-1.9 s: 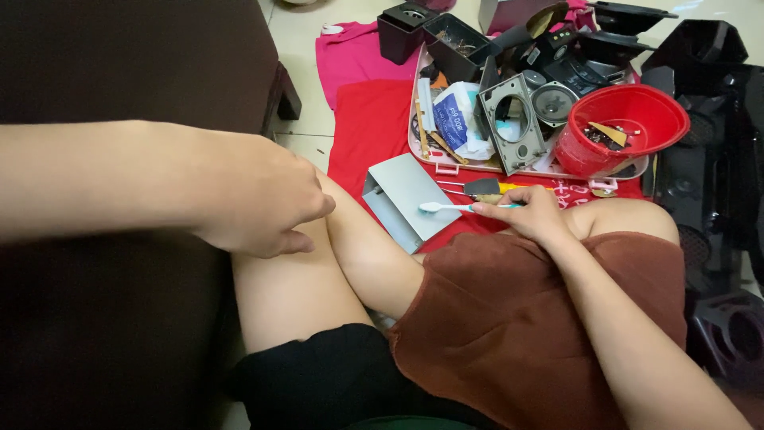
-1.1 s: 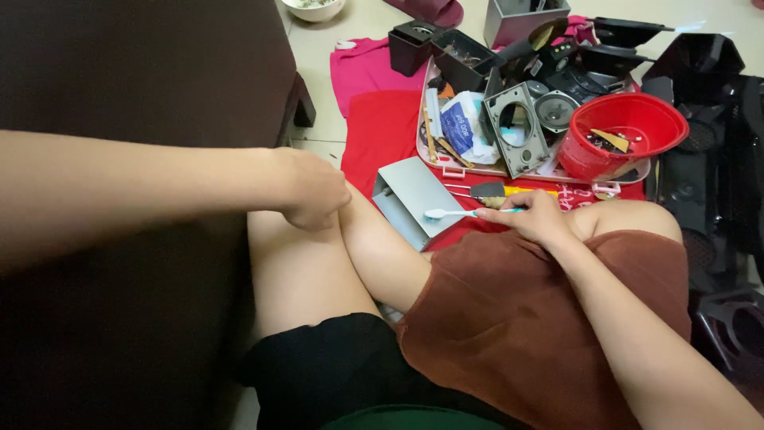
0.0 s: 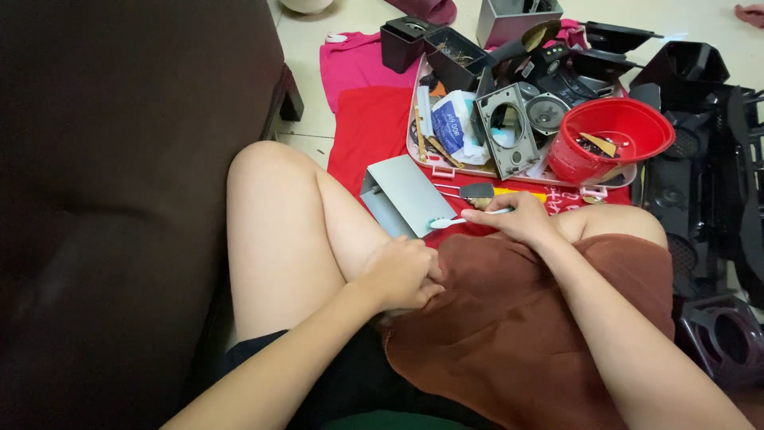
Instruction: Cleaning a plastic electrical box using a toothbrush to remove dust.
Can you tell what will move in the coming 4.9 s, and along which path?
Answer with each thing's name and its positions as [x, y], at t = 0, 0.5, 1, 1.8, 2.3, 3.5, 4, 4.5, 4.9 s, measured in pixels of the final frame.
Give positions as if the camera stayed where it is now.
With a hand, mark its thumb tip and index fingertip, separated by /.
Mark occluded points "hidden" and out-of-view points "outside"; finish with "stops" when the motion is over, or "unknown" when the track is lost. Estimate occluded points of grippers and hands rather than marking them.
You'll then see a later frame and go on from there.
left hand: [435, 288]/[437, 286] [444, 287]/[417, 269] [424, 272]/[393, 240] [438, 286]/[437, 281] [440, 281]/[434, 279] [362, 235]/[358, 225] [321, 177]/[308, 160] [337, 162]/[331, 147] [336, 172]/[326, 154]

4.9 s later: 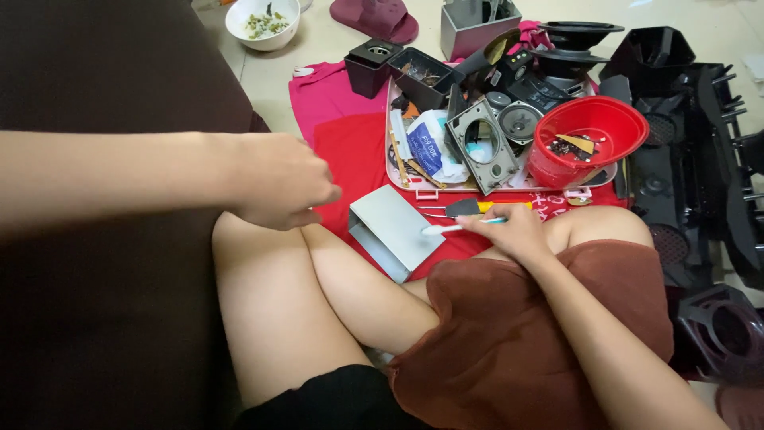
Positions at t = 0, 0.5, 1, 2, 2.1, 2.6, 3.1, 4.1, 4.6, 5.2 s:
white and teal toothbrush: [467, 226] [465, 244] [477, 226] [460, 218] [456, 219] [450, 212] [443, 223] [441, 215] [439, 196] [449, 199]
grey plastic electrical box: [395, 232] [395, 232] [395, 232] [395, 232] [395, 232] [395, 232] [395, 232] [395, 232] [381, 219] [393, 211]
left hand: [310, 216]/[298, 198] [317, 221]/[300, 204] [327, 227]/[306, 209] [350, 222]/[324, 221] [375, 220]/[343, 231] [383, 243]/[366, 254] [398, 268]/[385, 266] [398, 259]/[382, 264] [370, 210]/[366, 204] [393, 236]/[398, 227]
right hand: [462, 226]/[482, 234] [458, 242]/[478, 242] [471, 224]/[486, 229] [460, 221]/[480, 221] [456, 222]/[474, 219] [452, 217]/[472, 214] [439, 230]/[455, 219] [453, 222]/[456, 213] [454, 203]/[456, 206] [465, 206]/[466, 215]

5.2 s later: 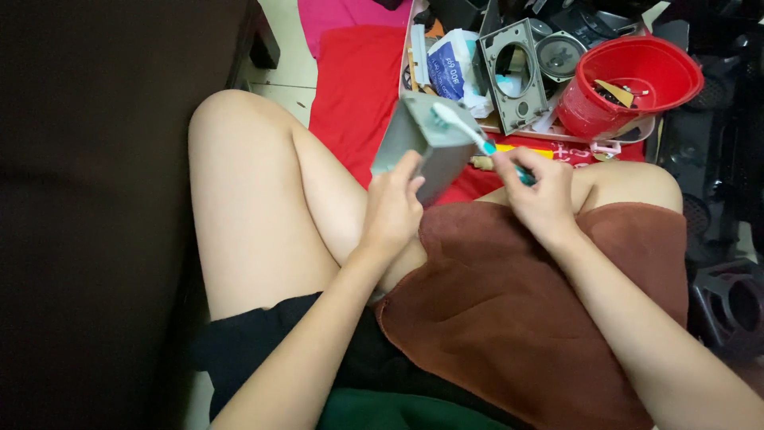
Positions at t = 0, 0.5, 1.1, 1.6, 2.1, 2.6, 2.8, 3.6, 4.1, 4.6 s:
white and teal toothbrush: [485, 145] [509, 164] [497, 189] [497, 186] [501, 169] [483, 142] [483, 152] [453, 171] [451, 177] [451, 169]
grey plastic electrical box: [421, 148] [427, 170] [433, 171] [429, 171] [414, 172] stops
left hand: [417, 178]/[423, 168] [452, 209]/[445, 203] [441, 207]/[442, 214] [434, 209]/[438, 215] [395, 194]/[397, 194] [393, 196]/[376, 192] [397, 191]/[373, 186] [395, 194]/[370, 186] [394, 198]/[375, 189] [392, 198]/[374, 192]
right hand: [502, 154]/[500, 165] [518, 184]/[519, 199] [490, 213]/[520, 188] [493, 205]/[505, 179] [534, 193]/[524, 191] [508, 132]/[509, 124] [519, 137]/[507, 135] [483, 167]/[471, 168] [480, 167]/[474, 167] [487, 155]/[472, 156]

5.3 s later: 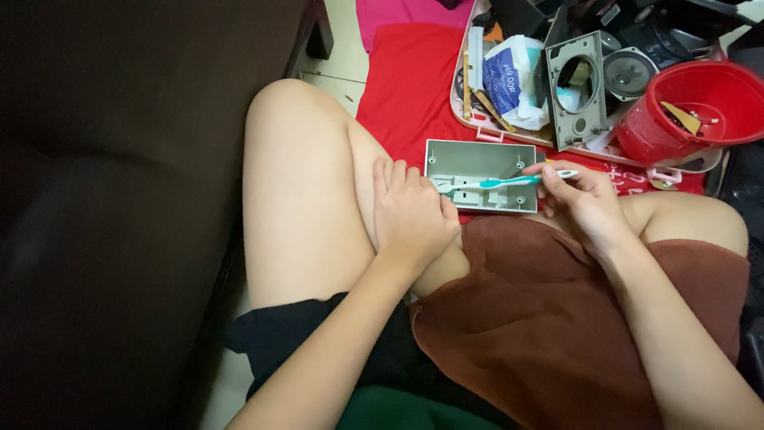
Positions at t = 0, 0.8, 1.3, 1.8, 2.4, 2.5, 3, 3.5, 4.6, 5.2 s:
white and teal toothbrush: [504, 183] [505, 184] [504, 184] [508, 186] [511, 184] [509, 183] [527, 176] [469, 202] [484, 185] [487, 183]
right hand: [545, 167]/[528, 171] [548, 165]/[530, 170] [544, 168]/[530, 169] [551, 169]/[536, 168] [556, 160]/[541, 167] [554, 162]/[539, 168] [580, 153]/[560, 163] [470, 206]/[473, 209] [491, 186]/[489, 190] [500, 183]/[498, 178]

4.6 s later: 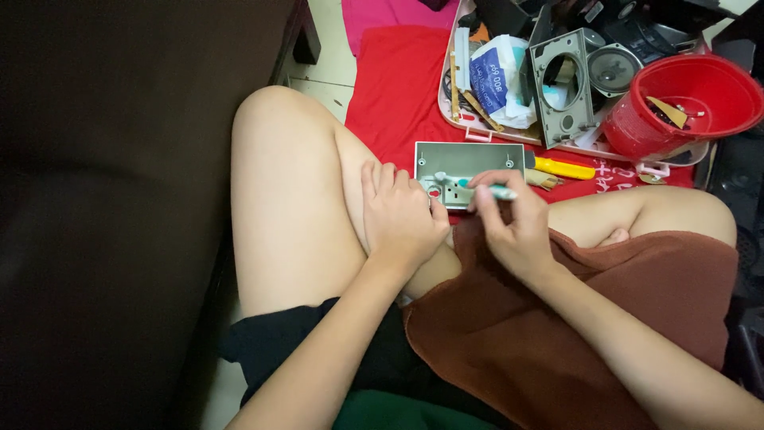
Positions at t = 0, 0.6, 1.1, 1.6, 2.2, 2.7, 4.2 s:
right hand: [478, 185]/[477, 189] [489, 182]/[487, 177] [501, 174]/[494, 174] [496, 175]/[492, 173] [494, 176]/[490, 177] stops

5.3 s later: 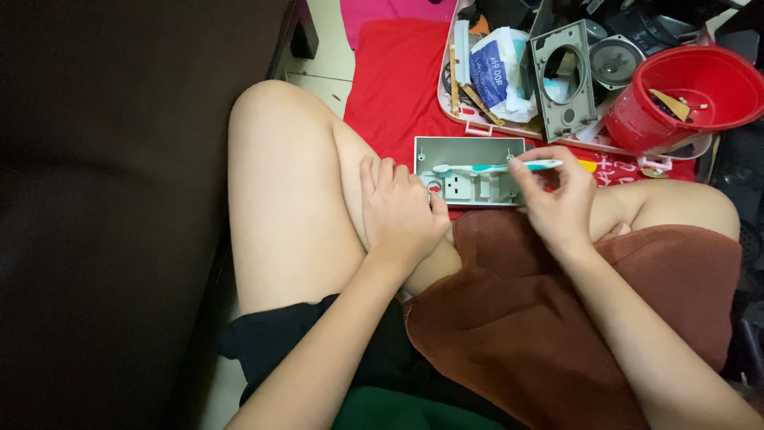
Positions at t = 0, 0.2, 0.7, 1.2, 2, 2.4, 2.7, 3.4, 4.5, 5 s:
white and teal toothbrush: [495, 167] [497, 166] [500, 165] [485, 170] [493, 167] [490, 168] [488, 168] [471, 177] [480, 176] [478, 175]
right hand: [511, 161]/[519, 157] [519, 157]/[521, 154] [533, 155]/[526, 159] [514, 162]/[511, 164] [521, 160]/[519, 162] [517, 159]/[514, 160] [511, 160]/[510, 159] [494, 171]/[492, 169] [507, 168]/[504, 167] [502, 168]/[500, 168]

